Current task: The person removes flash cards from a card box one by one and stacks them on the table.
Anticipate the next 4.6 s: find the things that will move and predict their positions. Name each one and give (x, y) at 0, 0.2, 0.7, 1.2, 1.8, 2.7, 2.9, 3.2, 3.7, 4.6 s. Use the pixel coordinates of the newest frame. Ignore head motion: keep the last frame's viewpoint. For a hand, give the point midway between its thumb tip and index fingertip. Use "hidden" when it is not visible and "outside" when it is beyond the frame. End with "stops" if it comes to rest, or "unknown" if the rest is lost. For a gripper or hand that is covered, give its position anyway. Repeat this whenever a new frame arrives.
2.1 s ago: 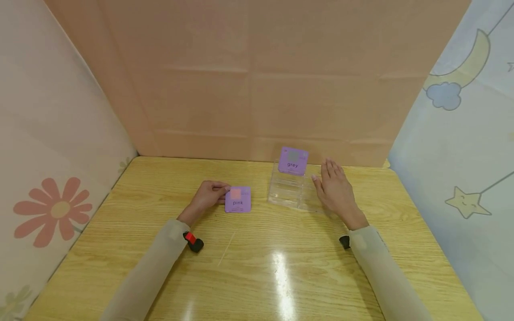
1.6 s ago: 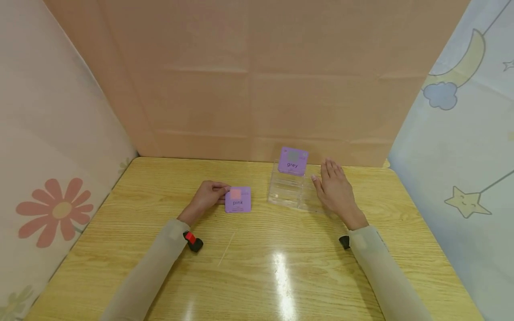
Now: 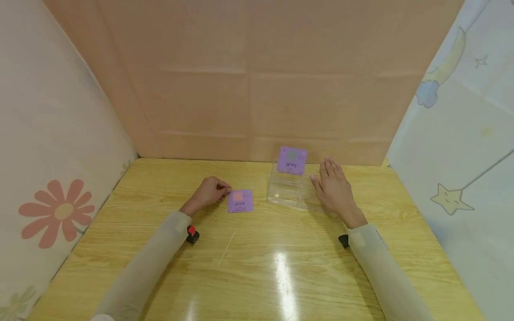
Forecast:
left hand: (233, 191) (233, 191) (233, 192) (233, 189) (240, 184) (253, 170) (255, 170) (258, 168) (263, 164) (274, 160)

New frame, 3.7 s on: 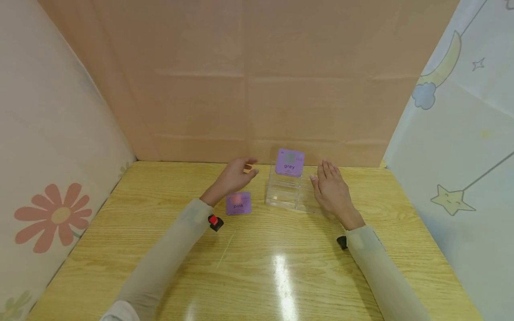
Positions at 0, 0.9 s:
left hand: (262, 166) (273, 162)

